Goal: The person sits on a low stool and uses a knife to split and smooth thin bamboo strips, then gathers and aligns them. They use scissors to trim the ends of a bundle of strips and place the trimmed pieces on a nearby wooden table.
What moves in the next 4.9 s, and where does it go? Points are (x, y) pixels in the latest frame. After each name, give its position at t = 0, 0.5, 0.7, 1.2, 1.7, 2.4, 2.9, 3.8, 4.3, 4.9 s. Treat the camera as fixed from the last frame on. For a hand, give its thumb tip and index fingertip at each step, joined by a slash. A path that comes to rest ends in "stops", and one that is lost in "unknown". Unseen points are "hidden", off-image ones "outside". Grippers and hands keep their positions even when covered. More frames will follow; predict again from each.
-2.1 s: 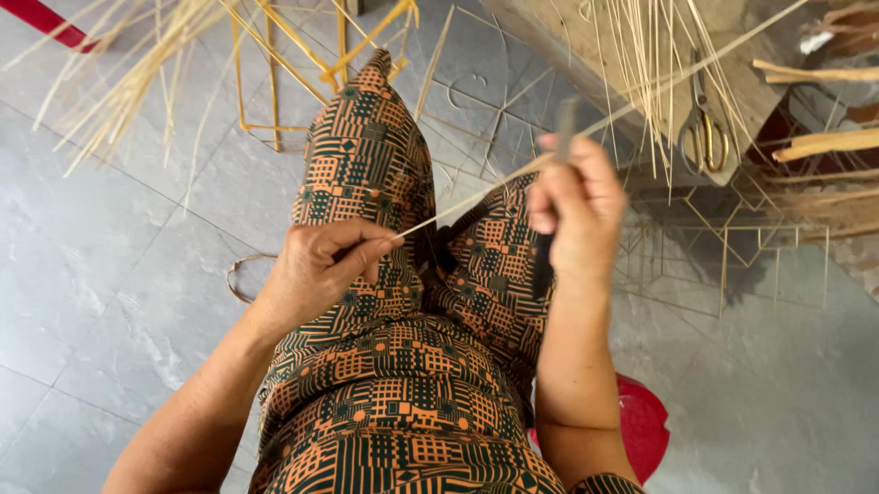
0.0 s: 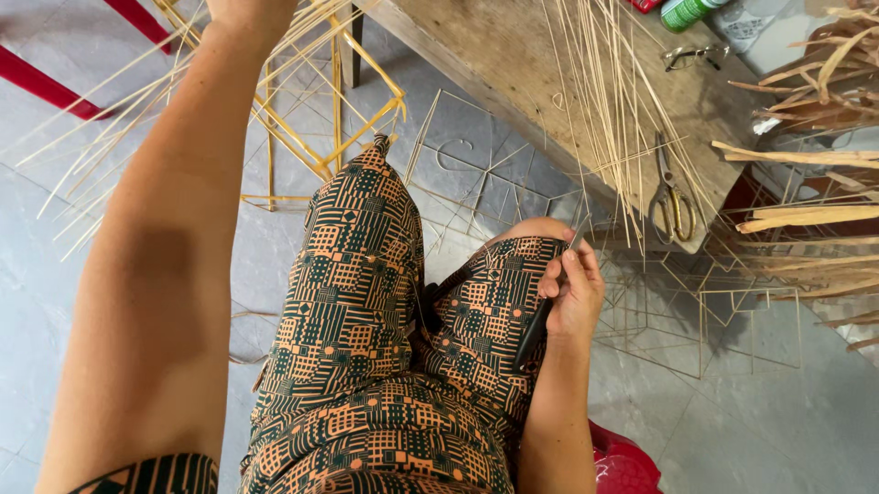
black-handled knife: (552, 291) (550, 287) (550, 288) (551, 289) (504, 312) (488, 317) (571, 293) (525, 293) (539, 295) (588, 294)
thin bamboo strip: hidden hidden hidden (319, 28) (426, 171) (513, 250) (469, 280) (512, 252) (468, 264) (582, 238)
right hand: (569, 252)/(568, 234) (564, 246)/(563, 230) (566, 246)/(565, 228) (566, 251)/(567, 233) (505, 276)/(508, 236) (478, 288)/(473, 253) (577, 260)/(575, 232) (523, 265)/(521, 232) (546, 265)/(540, 229) (601, 256)/(602, 230)

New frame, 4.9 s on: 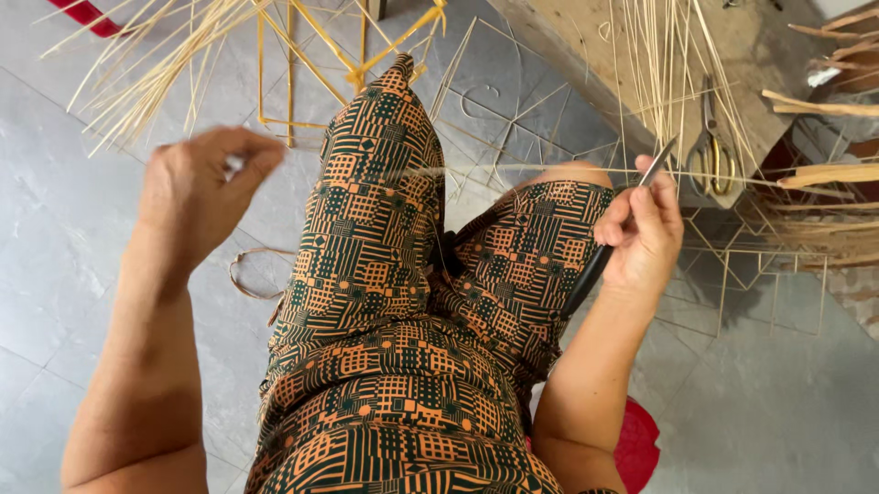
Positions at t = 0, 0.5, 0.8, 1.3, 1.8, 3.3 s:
black-handled knife: (618, 229) (502, 247) (573, 230) (559, 231) (537, 251) (574, 237)
thin bamboo strip: (618, 170) (590, 150) (502, 197) (473, 203) (408, 211) hidden
left hand: (281, 159)/(281, 148) (460, 218)/(461, 209) (418, 223)/(424, 224) (441, 216)/(448, 203) (423, 209)/(431, 215) outside
right hand: (637, 189)/(641, 162) (500, 210)/(493, 186) (583, 194)/(579, 170) (574, 195)/(568, 172) (545, 217)/(554, 175) (590, 195)/(590, 177)

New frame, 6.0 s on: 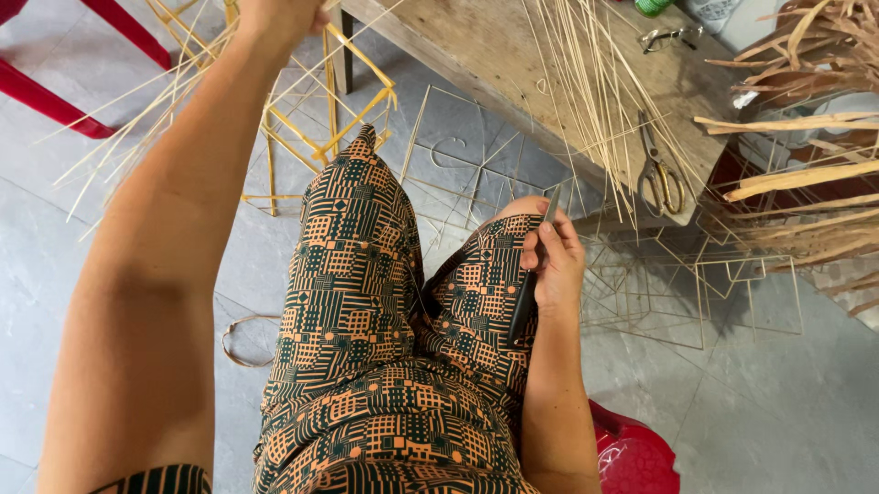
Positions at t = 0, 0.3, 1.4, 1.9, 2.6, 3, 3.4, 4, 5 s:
black-handled knife: (534, 268) (537, 265) (488, 262) (520, 258) (539, 286) (498, 283) (524, 272) (522, 269) (518, 264)
thin bamboo strip: hidden hidden (412, 252) (381, 280) (422, 221) (440, 260) (305, 108) hidden hidden
right hand: (545, 223)/(543, 205) (546, 222)/(546, 205) (482, 235)/(468, 212) (521, 226)/(511, 209) (536, 253)/(535, 214) (487, 257)/(477, 230) (525, 242)/(516, 219) (525, 231)/(515, 213) (518, 228)/(509, 214)

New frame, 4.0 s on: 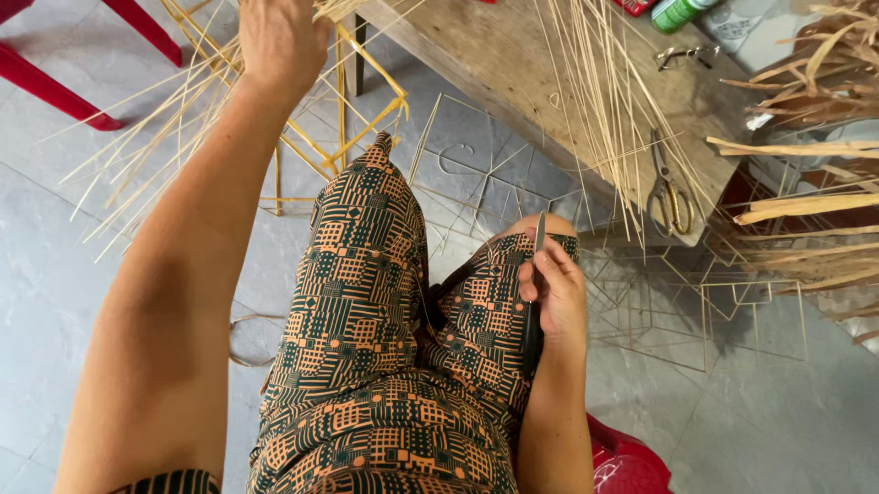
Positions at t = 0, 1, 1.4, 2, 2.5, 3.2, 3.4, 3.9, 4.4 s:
black-handled knife: (536, 291) (532, 285) (503, 306) (495, 308) (555, 295) (658, 285) (649, 283) (573, 273) (503, 291)
thin bamboo strip: hidden (383, 62) (477, 200) (515, 252) (503, 274) (443, 272) (408, 220) (538, 240) (514, 239)
left hand: (325, 28)/(315, 10) (363, 81)/(365, 89) (420, 244)/(429, 244) (448, 286)/(455, 283) (399, 305)/(408, 301) (332, 292)/(341, 286) (336, 268)/(343, 266) (420, 278)/(427, 280) (422, 286)/(429, 284)
right hand: (541, 254)/(531, 234) (533, 250)/(525, 234) (495, 285)/(499, 228) (485, 288)/(476, 259) (560, 273)/(551, 246) (690, 250)/(698, 225) (664, 249)/(688, 213) (572, 245)/(566, 214) (487, 268)/(478, 241)

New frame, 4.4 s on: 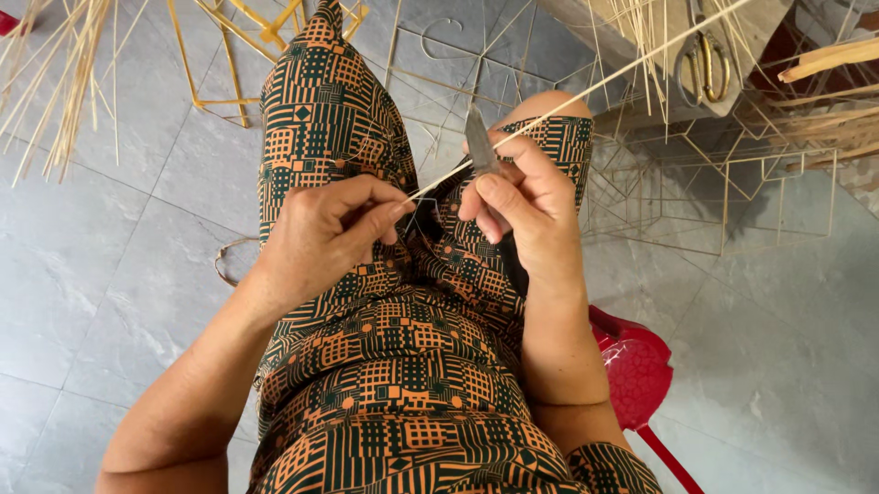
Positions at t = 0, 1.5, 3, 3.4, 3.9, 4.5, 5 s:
black-handled knife: (497, 203) (456, 242) (591, 185) (458, 216) (501, 184) (529, 203) (460, 204)
thin bamboo strip: (508, 137) (459, 118) (449, 116) (473, 130) (462, 154) (446, 117) (463, 128)
left hand: (400, 206)/(409, 203) (398, 183)/(411, 180) (375, 190)/(391, 187) (394, 199)/(412, 204) (378, 216)/(391, 223) (366, 196)/(375, 188) (383, 200)/(386, 191)
right hand: (476, 177)/(464, 144) (443, 240)/(428, 200) (609, 133)/(634, 88) (439, 199)/(425, 154) (490, 155)/(477, 125) (521, 159)/(527, 93) (444, 177)/(433, 145)

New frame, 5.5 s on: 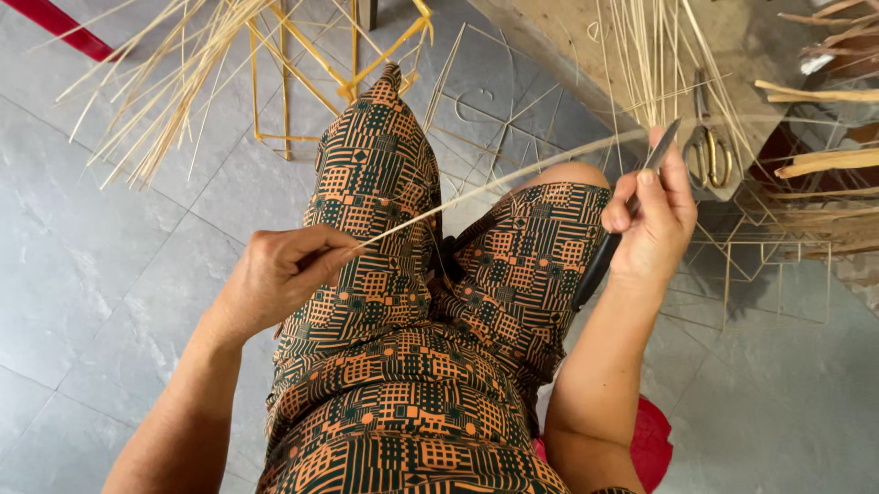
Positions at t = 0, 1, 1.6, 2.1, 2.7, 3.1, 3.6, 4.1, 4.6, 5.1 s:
black-handled knife: (625, 215) (604, 227) (567, 245) (568, 243) (566, 238) (641, 240) (635, 163) (628, 199) (635, 216) (637, 259)
thin bamboo strip: (522, 173) (445, 176) (252, 18) hidden hidden hidden hidden hidden hidden hidden
left hand: (355, 254)/(357, 248) (337, 232)/(346, 221) (197, 61)/(199, 61) (190, 61)/(187, 47) (358, 84)/(366, 66) (458, 172)/(468, 161) (473, 187)/(480, 177) (482, 177)/(491, 155) (498, 155)/(500, 161) (635, 156)/(651, 147)
right hand: (636, 168)/(646, 129) (619, 185)/(623, 151) (585, 200)/(582, 176) (584, 201)/(580, 179) (580, 193)/(575, 172) (645, 195)/(650, 181) (627, 133)/(647, 133) (621, 160)/(633, 152) (633, 174)/(642, 167) (646, 217)/(652, 211)

